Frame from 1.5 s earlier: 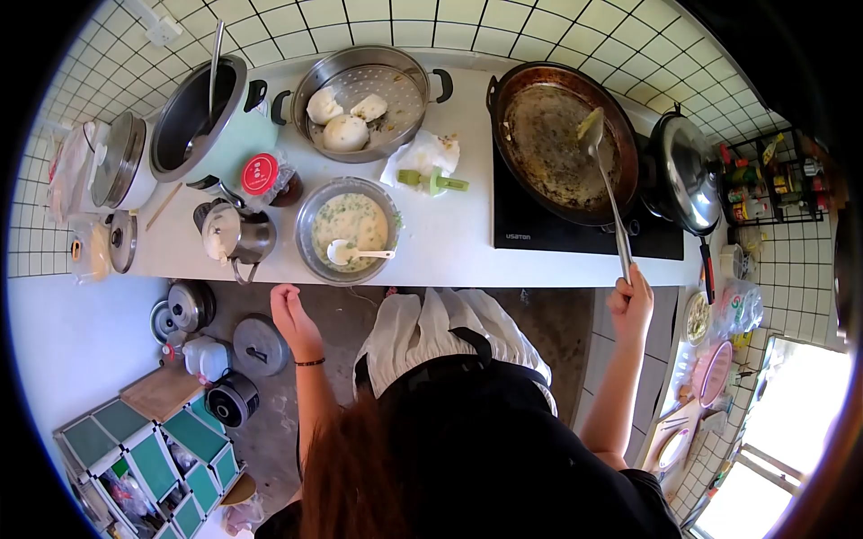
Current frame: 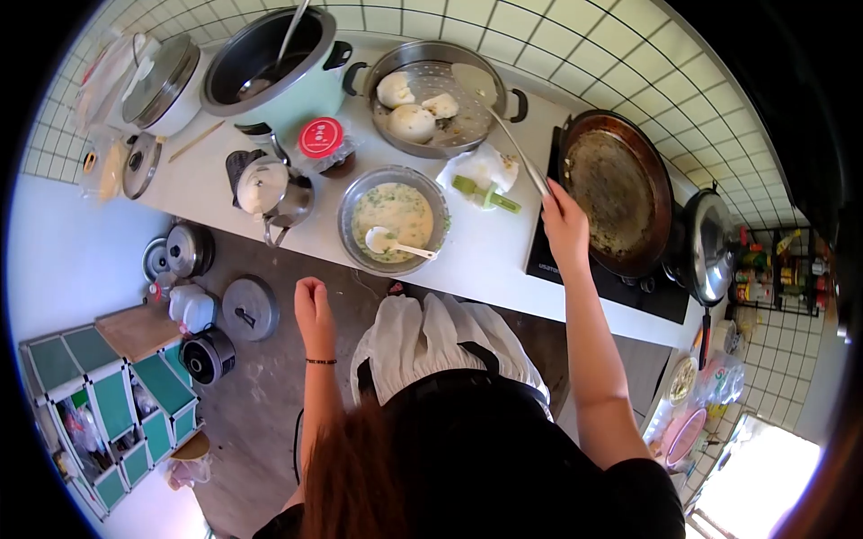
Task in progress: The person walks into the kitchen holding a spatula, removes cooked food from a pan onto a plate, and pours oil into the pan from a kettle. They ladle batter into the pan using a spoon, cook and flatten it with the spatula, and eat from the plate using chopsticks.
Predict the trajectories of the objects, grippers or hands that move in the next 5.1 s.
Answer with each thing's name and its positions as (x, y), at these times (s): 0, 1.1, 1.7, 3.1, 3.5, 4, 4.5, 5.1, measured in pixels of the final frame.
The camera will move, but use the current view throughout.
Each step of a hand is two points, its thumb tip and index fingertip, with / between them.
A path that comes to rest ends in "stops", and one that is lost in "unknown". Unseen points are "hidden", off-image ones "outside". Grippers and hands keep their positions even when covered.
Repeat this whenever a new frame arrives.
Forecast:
long metal spatula: (506, 131) (461, 94) stops
metal bowl of batter: (394, 220) (391, 220) (395, 208) (546, 200) (580, 198) (632, 176) (635, 154) (610, 136)
white plastic spoon: (396, 245) (389, 243) (409, 167) (582, 228) (636, 217) (652, 223) (667, 191) (651, 208)
left hand: (319, 287)/(322, 287) (351, 245)/(351, 254) (346, 228)/(353, 228) (488, 182)/(494, 182) (534, 171)/(534, 178) (608, 156)/(601, 164) (613, 139)/(608, 145) (583, 123)/(580, 128)
right hand: (546, 198)/(549, 185) (420, 252)/(423, 245) (433, 195)/(434, 185) (598, 277)/(603, 263) (652, 246)/(654, 253) (674, 230)/(669, 235) (697, 204)/(690, 212) (672, 216)/(667, 222)

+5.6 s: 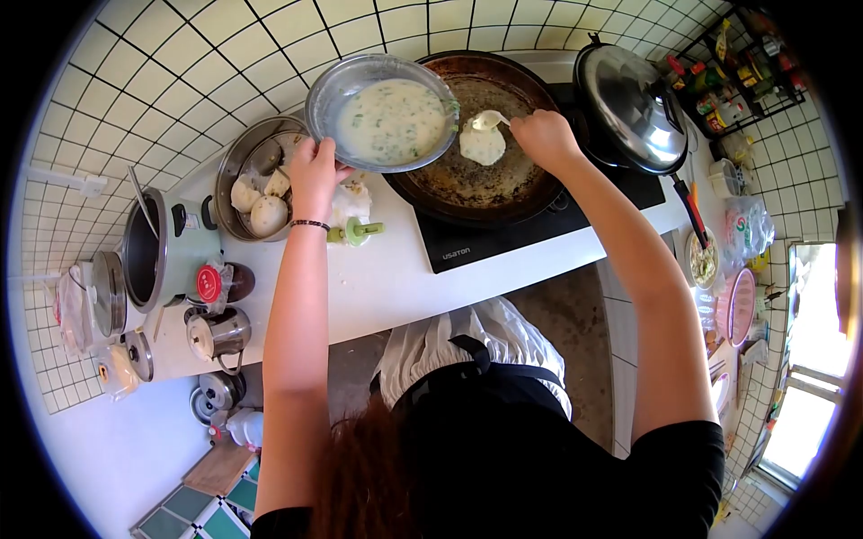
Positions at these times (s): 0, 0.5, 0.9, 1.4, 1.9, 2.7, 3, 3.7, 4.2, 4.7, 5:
metal bowl of batter: (382, 113) (386, 111) (389, 110) (378, 112) (351, 122) (349, 135) (350, 134) (368, 129) (401, 118) (394, 119) (372, 124)
white plastic spoon: (495, 120) (509, 114) (443, 83) (432, 124) (458, 100) (478, 127) (490, 145) (513, 114) (466, 120) (471, 110) (508, 102)
left hand: (331, 137)/(339, 142) (336, 137)/(343, 143) (337, 138)/(344, 145) (328, 140)/(336, 145) (306, 155)/(313, 155) (302, 170)/(311, 172) (303, 168)/(310, 170) (320, 161)/(326, 167) (353, 146)/(359, 150) (347, 147)/(354, 150) (325, 158)/(333, 157)
right hand: (525, 134)/(531, 137) (545, 109)/(544, 122) (474, 81)/(486, 89) (465, 105)/(466, 118) (499, 82)/(502, 97) (499, 127)/(505, 133) (521, 153)/(527, 156) (549, 115)/(548, 123) (484, 113)/(484, 112) (515, 97)/(513, 111) (542, 95)/(542, 107)

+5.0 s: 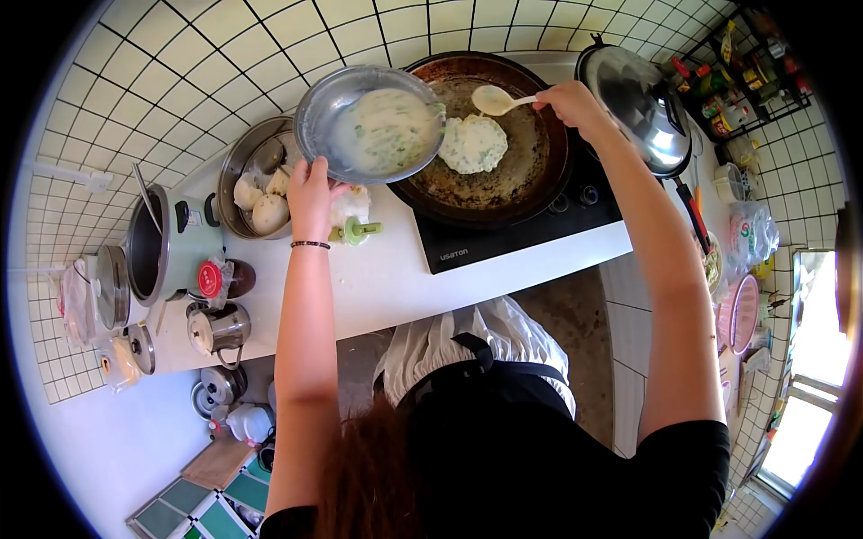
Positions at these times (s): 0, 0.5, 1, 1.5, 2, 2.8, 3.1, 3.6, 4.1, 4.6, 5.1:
long metal spatula: (279, 164) (279, 164) (279, 164) (279, 164) (279, 164) (258, 189) (277, 214) (510, 181) (498, 223) (480, 184) (540, 209)
metal bowl of batter: (369, 124) (368, 138) (378, 146) (371, 178) (294, 287) (291, 305) stops
white plastic spoon: (506, 102) (520, 124) (535, 138) (414, 159) (344, 272) (316, 293) stops
left hand: (322, 158)/(330, 157) (319, 171)/(327, 171) (325, 182)/(333, 184) (313, 222)/(325, 220) (273, 335)/(281, 327) (287, 347)/(292, 345) (282, 341)/(291, 346) (274, 364)/(284, 378) (291, 351)/(299, 368) (303, 339)/(309, 355) (321, 323)/(326, 343)
right hand: (539, 95)/(541, 108) (547, 138)/(552, 139) (567, 137)/(565, 149) (442, 167)/(444, 161) (336, 293)/(322, 264) (282, 209)/(293, 200) (345, 281)/(353, 253) (549, 232)/(550, 209) (537, 283)/(534, 260) (520, 237)/(513, 213) (582, 277)/(584, 253)

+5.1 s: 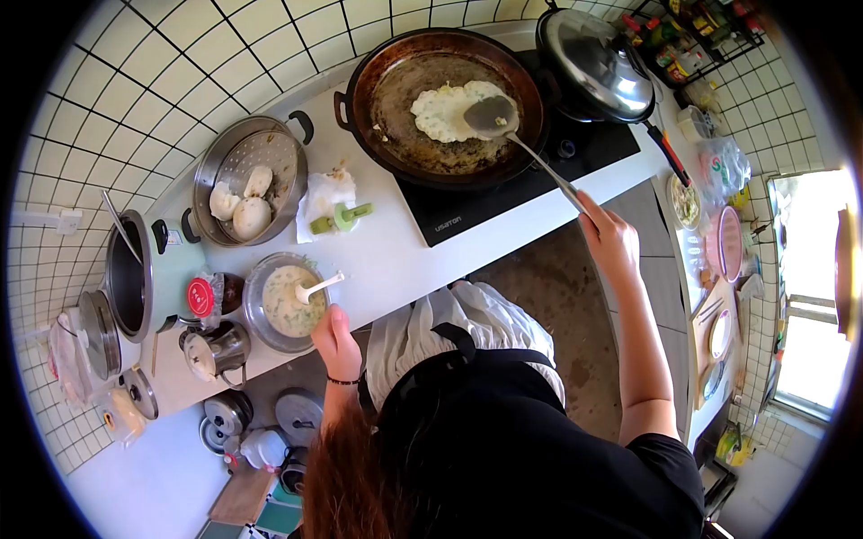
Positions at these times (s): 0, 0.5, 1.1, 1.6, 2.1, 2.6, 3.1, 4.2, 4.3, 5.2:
long metal spatula: (535, 156) (536, 132) (558, 151) (530, 161) (499, 151) (534, 157) (533, 163) (556, 160) (558, 162) (549, 146)
left hand: (334, 309)/(342, 331) (354, 295)/(362, 317) (395, 270)/(399, 295) (379, 258)/(382, 282) (360, 248)/(363, 270) (355, 251)/(357, 274) (358, 250)/(360, 273) (346, 258)/(349, 282) (346, 258)/(349, 282) (340, 271)/(345, 293)
right hand: (584, 215)/(582, 192) (585, 176)/(582, 155) (613, 198)/(609, 178) (579, 220)/(580, 197) (545, 208)/(546, 185) (580, 218)/(581, 197) (584, 225)/(585, 203) (615, 202)/(617, 189) (616, 202)/(618, 189) (612, 180)/(613, 168)

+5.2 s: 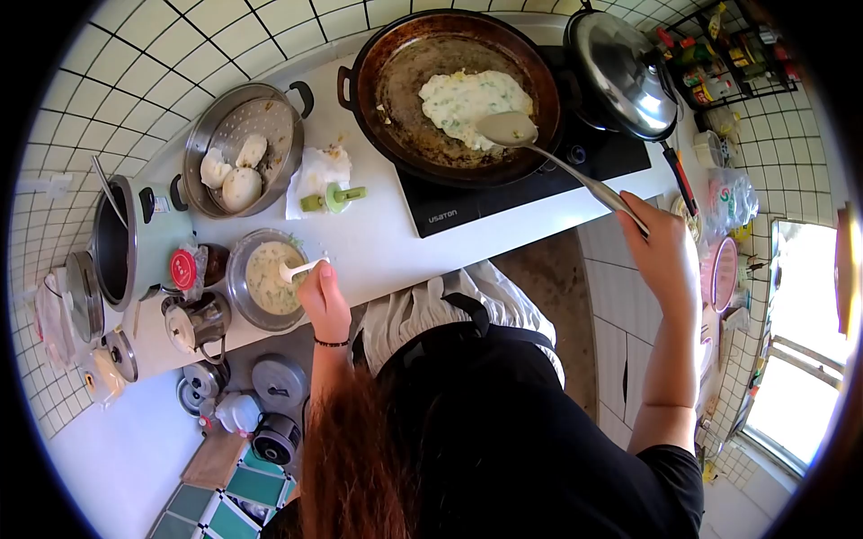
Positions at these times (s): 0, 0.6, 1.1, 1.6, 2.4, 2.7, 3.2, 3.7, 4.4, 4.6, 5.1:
long metal spatula: (564, 166) (545, 126) (512, 132) (521, 117) (526, 126) (551, 109) (552, 128) (559, 128) (563, 113) (559, 113) (534, 99)
right hand: (624, 215)/(627, 200) (586, 197)/(589, 209) (572, 183)/(575, 170) (574, 170)/(575, 164) (573, 171)/(574, 163) (588, 164)/(587, 161) (587, 175)/(585, 176) (596, 187)/(592, 190) (614, 172)/(594, 176) (614, 171)/(593, 175) (602, 133)/(591, 145)

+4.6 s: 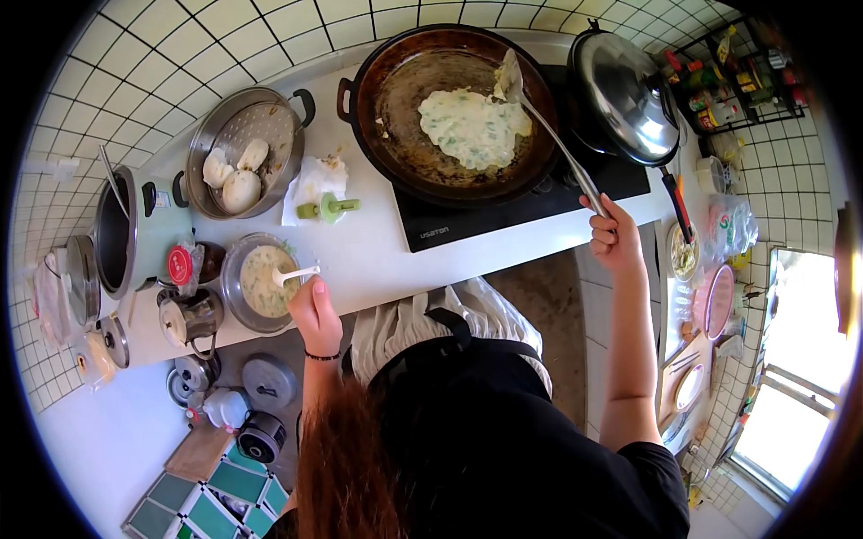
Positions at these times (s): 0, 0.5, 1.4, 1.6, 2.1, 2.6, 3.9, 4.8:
long metal spatula: (554, 136) (528, 121) (544, 103) (544, 96) (544, 118) (499, 101) (502, 110) (529, 85)
left hand: (316, 281)/(320, 302) (310, 288)/(313, 309) (304, 291)/(308, 311) (300, 292)/(305, 311) (307, 285)/(311, 306) (305, 285)/(308, 305) (293, 298)/(299, 316) (281, 304)/(288, 322)
right hand: (606, 197)/(585, 200) (595, 159)/(583, 170) (603, 122)/(604, 136) (616, 126)/(614, 145) (606, 173)/(595, 193) (579, 146)/(574, 152) (556, 153)/(565, 143) (610, 123)/(617, 138)

